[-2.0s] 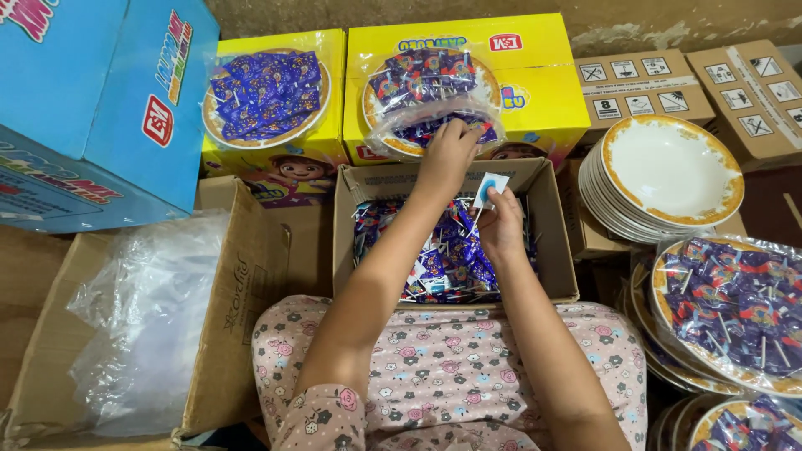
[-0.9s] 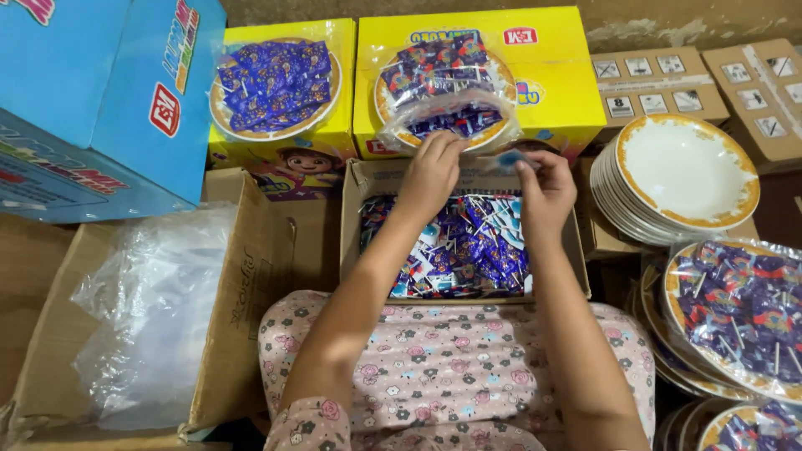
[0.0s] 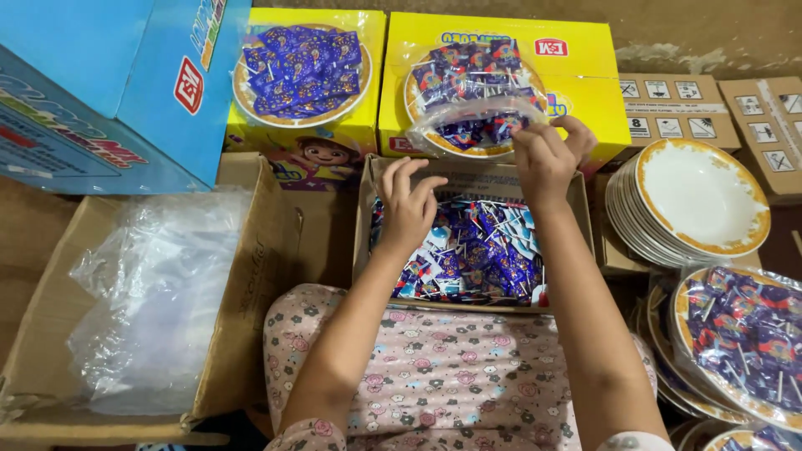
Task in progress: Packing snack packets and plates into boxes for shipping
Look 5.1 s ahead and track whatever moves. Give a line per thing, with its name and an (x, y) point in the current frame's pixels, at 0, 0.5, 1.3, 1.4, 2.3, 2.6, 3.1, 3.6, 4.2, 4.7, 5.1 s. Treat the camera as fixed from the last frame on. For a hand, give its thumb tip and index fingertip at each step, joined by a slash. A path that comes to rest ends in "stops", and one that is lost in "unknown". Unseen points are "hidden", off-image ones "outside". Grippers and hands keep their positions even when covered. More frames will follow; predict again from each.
purple wrapped lollipop: hidden hidden hidden hidden hidden (478, 226) (470, 129) hidden hidden hidden hidden
blue lollipop in purple and white wrapper: hidden hidden hidden hidden hidden (434, 243) (429, 231) (444, 203) (461, 146) (468, 132) hidden
left hand: (428, 190)/(441, 182) (426, 193)/(441, 187) (425, 210)/(429, 203) (423, 230)/(424, 224) (413, 256)/(411, 249) (425, 238)/(427, 234) (422, 227)/(423, 222) (433, 203)/(429, 194) (444, 168)/(441, 170) (458, 128)/(456, 119) (487, 156)/(468, 128)
right hand: (519, 127)/(516, 137) (529, 118)/(529, 133) (473, 214)/(475, 209) (477, 224)/(471, 222) (447, 251)/(444, 228) (465, 227)/(464, 225) (459, 134)/(458, 134) (457, 195)/(465, 182) (516, 152)/(522, 154) (491, 130)/(493, 122) (495, 145)/(487, 137)

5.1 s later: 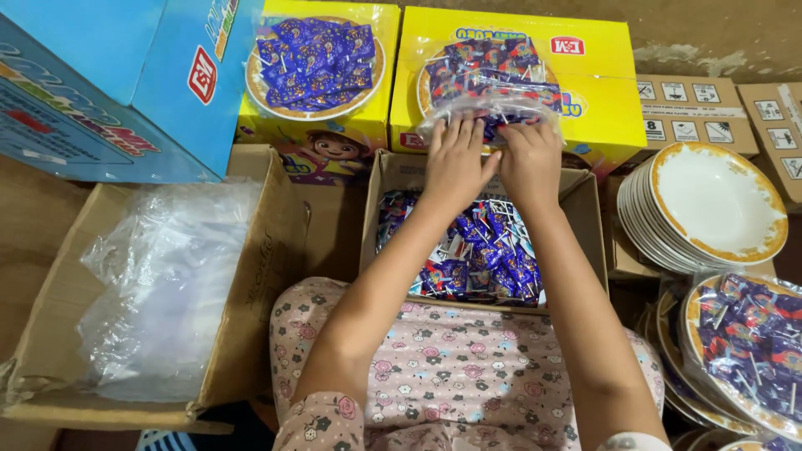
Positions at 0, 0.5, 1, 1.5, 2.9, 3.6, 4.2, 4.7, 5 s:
purple and red wrapped lollipop: hidden hidden hidden hidden (478, 210) (490, 141) hidden hidden hidden
left hand: (500, 153)/(482, 123) (429, 218)/(429, 216) (425, 234)/(426, 237) (439, 229)/(447, 225) (487, 217)/(493, 210) (491, 159)/(500, 140) (429, 198)/(434, 182) (434, 212)/(438, 203) (432, 245)/(430, 238)
right hand: (508, 141)/(501, 133) (477, 225)/(471, 221) (452, 255)/(438, 242) (486, 229)/(476, 218) (481, 216)/(482, 217) (480, 207)/(476, 199) (507, 146)/(497, 141) (516, 200)/(521, 191) (532, 236)/(542, 213)

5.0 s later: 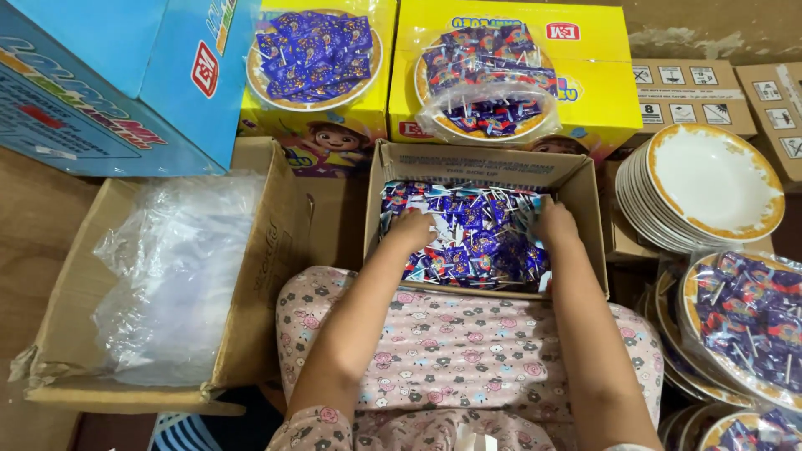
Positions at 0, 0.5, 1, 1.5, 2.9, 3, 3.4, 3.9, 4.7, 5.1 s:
clear plastic bag around lollipop plate: (486, 88) (486, 88) (486, 88) (486, 88) (486, 88) (486, 88) (487, 90) (487, 94) (483, 118) (481, 115)
purple and red wrapped lollipop: hidden (508, 201) (504, 200) (503, 194) (511, 133) (510, 123) hidden hidden hidden hidden
purple and red wrapped lollipop: hidden hidden (458, 203) (451, 193) (449, 123) (448, 119) hidden hidden hidden hidden
left hand: (436, 233)/(434, 226) (460, 225)/(461, 206) (465, 217)/(459, 201) (456, 202)/(451, 175) (452, 131)/(445, 111) (453, 128)/(436, 94) (446, 131)/(429, 97) (437, 160)/(441, 147) (450, 221)/(449, 225) (431, 239)/(436, 215)
right hand: (535, 222)/(545, 199) (509, 207)/(509, 193) (504, 190)/(504, 189) (512, 194)/(520, 169) (519, 142)/(507, 129) (510, 132)/(511, 120) (472, 149)/(472, 121) (467, 139)/(455, 122) (460, 138)/(452, 121) (462, 134)/(455, 112)

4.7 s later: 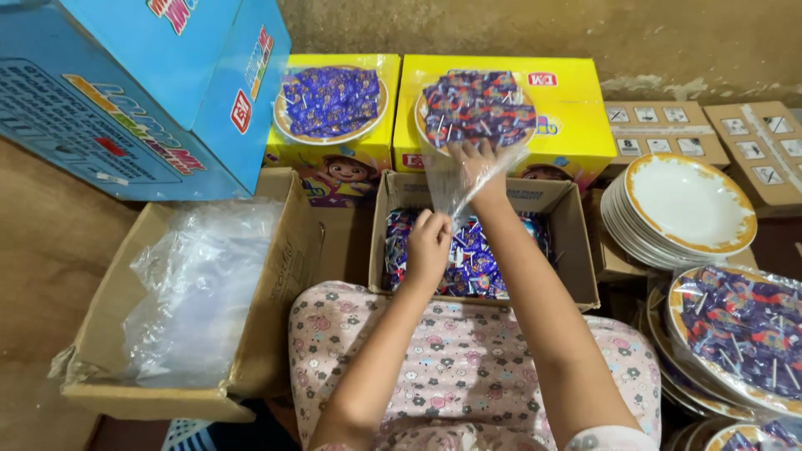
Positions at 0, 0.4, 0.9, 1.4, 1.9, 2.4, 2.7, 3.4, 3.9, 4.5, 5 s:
gold-rimmed plate filled with lollipops: (475, 115) (474, 112) (478, 114) (478, 114) (482, 117) (497, 116) (487, 113) stops
clear plastic bag around lollipop plate: (472, 140) (471, 139) (475, 138) (474, 142) (482, 136) (492, 140) (488, 139) (487, 139) (488, 145) (488, 147) (483, 149)
left hand: (448, 230)/(446, 232) (431, 248)/(435, 225) (445, 259)/(445, 243) (497, 219)/(489, 191) (476, 157)/(475, 159) (468, 151)/(467, 154) (480, 150)/(472, 151) (475, 149)/(469, 148) (444, 225)/(407, 207) (431, 205)/(428, 194) (413, 221)/(415, 219)
right hand: (455, 160)/(448, 146) (457, 158)/(451, 139) (535, 200)/(524, 185) (522, 167)/(522, 140) (528, 183)/(536, 182) (519, 214)/(525, 216) (541, 208)/(540, 203) (547, 209)/(553, 222) (532, 217)/(537, 200) (563, 219)/(557, 199) (540, 238)/(520, 221)

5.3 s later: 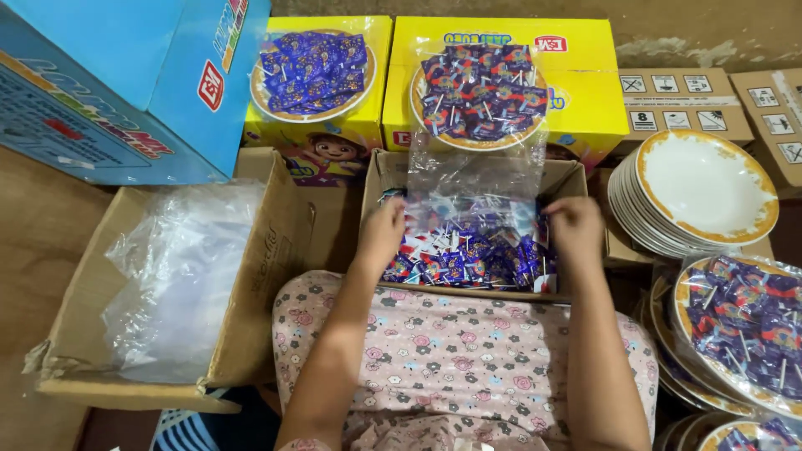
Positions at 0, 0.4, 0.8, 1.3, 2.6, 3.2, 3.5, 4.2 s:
gold-rimmed plate filled with lollipops: (480, 98) (481, 99) (481, 108) (456, 150) (315, 64) stops
clear plastic bag around lollipop plate: (477, 138) (481, 110) (481, 112) (457, 149) (315, 61) stops
empty white gold-rimmed plate: (707, 187) (707, 187) (707, 187) (707, 187) (707, 187) (707, 187) (676, 185) (615, 204)
left hand: (406, 216)/(409, 206) (434, 117)/(439, 131) (436, 130)/(431, 138) (401, 161)/(413, 155) (268, 93)/(229, 68) (581, 191)/(569, 180) (642, 196)/(600, 160) (561, 214)/(541, 179)
right hand: (555, 213)/(546, 207) (517, 122)/(502, 144) (515, 135)/(535, 138) (490, 191)/(497, 175) (398, 88)/(397, 74) (724, 236)/(742, 225) (706, 215)/(772, 221) (677, 230)/(693, 214)

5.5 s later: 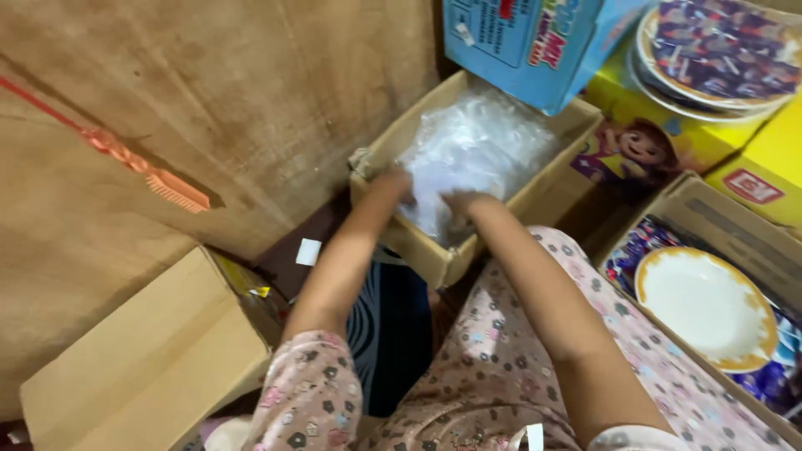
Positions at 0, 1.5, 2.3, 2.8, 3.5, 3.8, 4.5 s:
empty white gold-rimmed plate: (706, 308) (706, 308) (706, 308) (688, 298) (801, 358) outside outside
empty clear plastic bag: (457, 169) (468, 168) outside outside outside outside outside
left hand: (415, 202)/(407, 189) (442, 177)/(442, 163) (760, 208)/(783, 182) (732, 218)/(757, 203) (792, 200)/(774, 192) (785, 204)/(769, 191) (720, 241)/(735, 202)
right hand: (449, 235)/(438, 199) (484, 171)/(485, 165) outside (736, 325)/(763, 342) outside outside outside

